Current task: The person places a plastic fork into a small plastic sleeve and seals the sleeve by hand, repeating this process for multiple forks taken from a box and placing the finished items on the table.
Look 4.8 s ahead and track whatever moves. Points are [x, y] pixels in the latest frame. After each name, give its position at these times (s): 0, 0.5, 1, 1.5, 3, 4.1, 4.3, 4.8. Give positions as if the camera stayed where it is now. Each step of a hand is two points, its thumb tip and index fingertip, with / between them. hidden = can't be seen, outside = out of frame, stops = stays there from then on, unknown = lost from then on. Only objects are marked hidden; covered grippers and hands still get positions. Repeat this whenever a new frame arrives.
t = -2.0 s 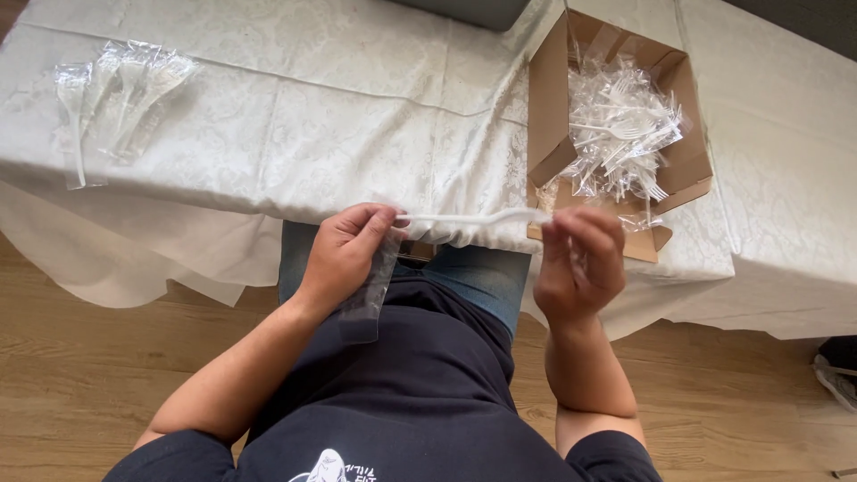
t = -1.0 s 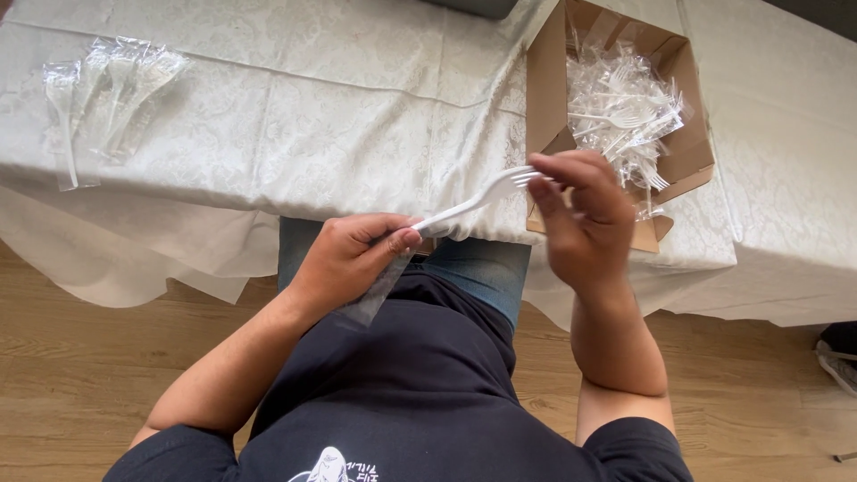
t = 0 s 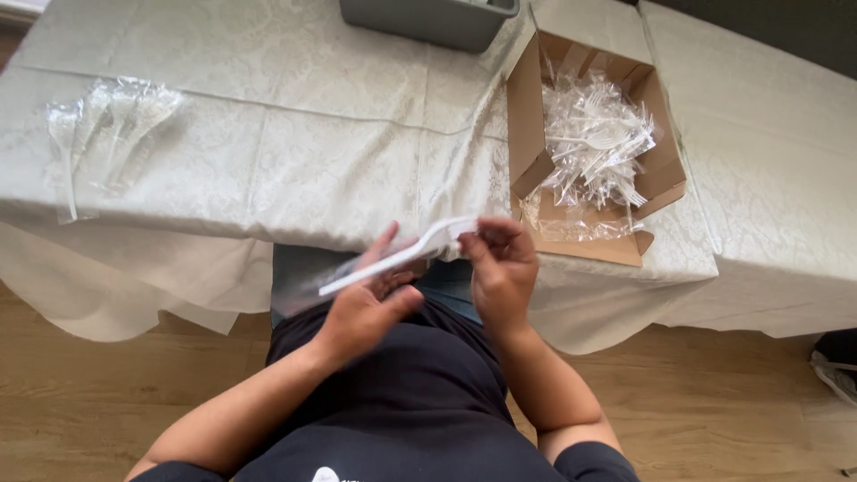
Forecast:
white plastic fork: [399, 257] [337, 249] [340, 249] [396, 281] [362, 327] [356, 344] [359, 337] [356, 335]
clear plastic sleeve: [378, 269] [337, 254] [348, 254] [396, 282] [363, 328] [357, 345] [360, 339] [358, 336]
left hand: [426, 297]/[412, 245] [387, 248]/[397, 226] [378, 244]/[398, 224] [409, 346]/[406, 269] [409, 281]/[410, 292] [400, 276]/[407, 291] stops
right hand: [464, 233]/[480, 220] [422, 262]/[428, 249] [431, 265]/[466, 217] [443, 255]/[441, 250] [418, 263]/[416, 251] [414, 269]/[402, 265] [415, 261]/[400, 260] [424, 260]/[408, 249]

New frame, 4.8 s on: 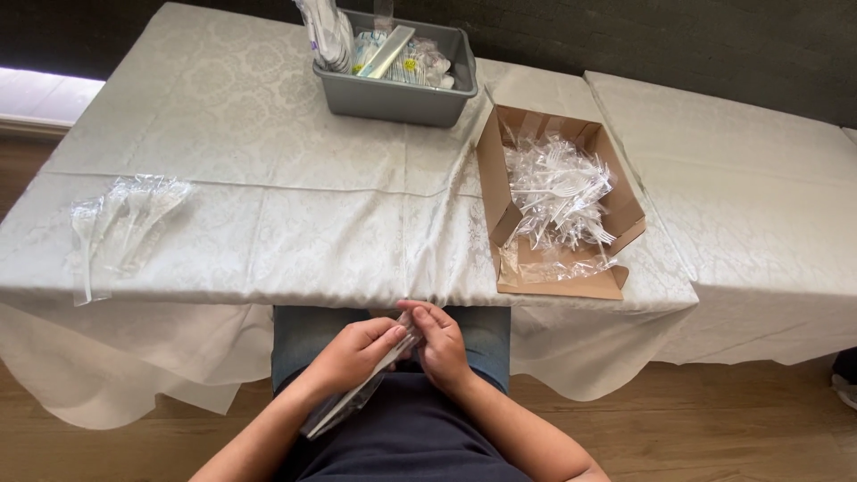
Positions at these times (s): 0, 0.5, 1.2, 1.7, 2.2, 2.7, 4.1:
white plastic fork: [359, 390] [354, 409] hidden hidden [108, 209] hidden [109, 229]
clear plastic sleeve: [360, 391] [354, 409] [396, 346] [378, 332] [108, 212] hidden [108, 234]
left hand: [400, 328]/[406, 345] [390, 346]/[395, 353] [400, 342]/[404, 339] [377, 326]/[382, 322] [127, 181]/[115, 180] unknown
right hand: [418, 313]/[402, 304] [407, 347]/[407, 348] [404, 329]/[405, 328] [413, 318]/[416, 320] [432, 311]/[429, 308] [536, 240]/[534, 239] [420, 312]/[422, 287]

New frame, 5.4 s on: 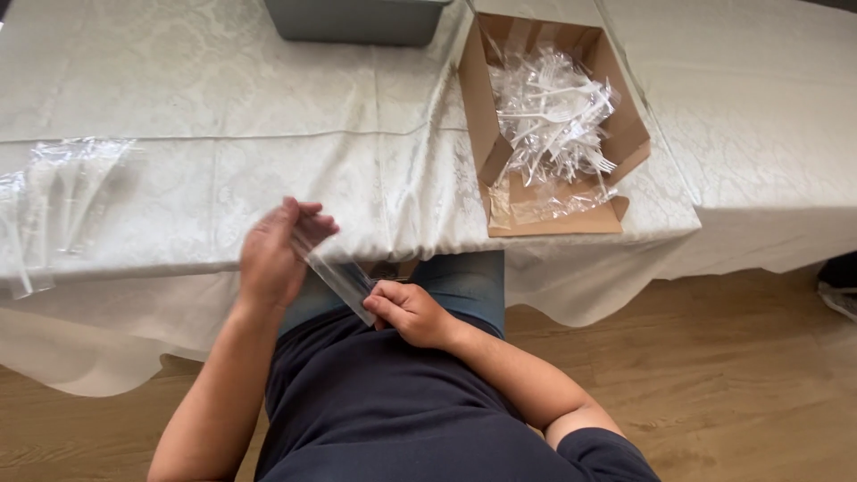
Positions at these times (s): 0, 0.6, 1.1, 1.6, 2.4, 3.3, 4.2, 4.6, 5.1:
clear plastic sleeve: [328, 265] [359, 277] [337, 282] [359, 268] [353, 268] [334, 289] [367, 282] [334, 294] [270, 313]
left hand: [292, 205]/[324, 210] [370, 264]/[391, 255] [270, 202]/[306, 201] [296, 235]/[335, 234] [362, 265]/[383, 258] [301, 239]/[326, 236] [346, 262]/[369, 250] [283, 238]/[300, 232] [215, 249]/[230, 236]
right hand: [367, 296]/[375, 318] [373, 280]/[376, 306] [375, 298]/[380, 325] [383, 278]/[403, 296] [370, 292]/[376, 309] [367, 305]/[378, 322] [370, 322]/[382, 281] [366, 314]/[377, 333] [511, 164]/[510, 163]

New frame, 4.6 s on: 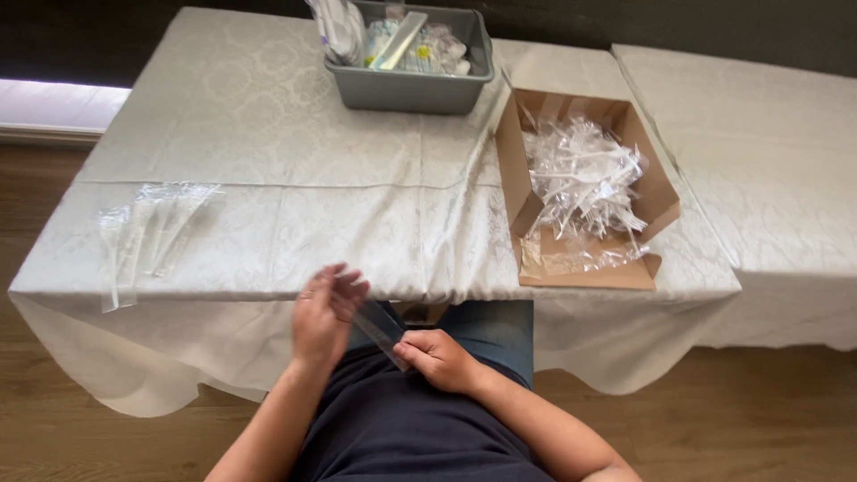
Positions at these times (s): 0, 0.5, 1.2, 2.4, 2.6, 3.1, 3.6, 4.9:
clear plastic sleeve: [368, 325] [310, 338] [346, 346] [382, 329] [381, 332] [378, 332] [375, 342] [337, 315]
white plastic fork: [573, 175] [573, 175] [577, 160] [451, 312] [485, 283] [490, 286] [444, 293] [370, 306]
left hand: [328, 272]/[343, 267] [270, 278]/[284, 266] [357, 283]/[372, 287] [404, 312]/[403, 288] [394, 305]/[403, 305] [399, 307]/[404, 305] [404, 319]/[412, 315] [380, 297]/[389, 287]
right hand: [396, 346]/[405, 366] [538, 214]/[537, 213] [561, 160]/[550, 159] [412, 309]/[438, 291] [459, 281]/[458, 266] [475, 285]/[453, 285] [477, 268]/[473, 253] [441, 298]/[448, 291]

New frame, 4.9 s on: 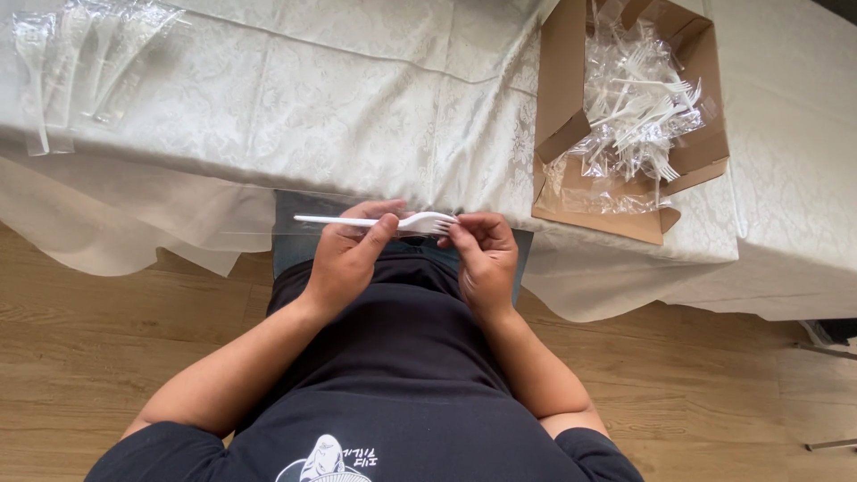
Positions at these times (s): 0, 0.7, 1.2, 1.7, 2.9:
clear plastic sleeve: [337, 225] [342, 223] [346, 221] [345, 225] [386, 227]
white plastic fork: [378, 222] [370, 224] [352, 220] [342, 223] [394, 237]
left hand: [394, 217]/[404, 206] [402, 221]/[410, 206] [397, 217]/[406, 202] [402, 216]/[414, 213] [402, 233]/[412, 210]
right hand: [456, 227]/[464, 220] [439, 226]/[440, 223] [426, 231]/[433, 222] [420, 237]/[423, 226] [390, 260]/[386, 264]

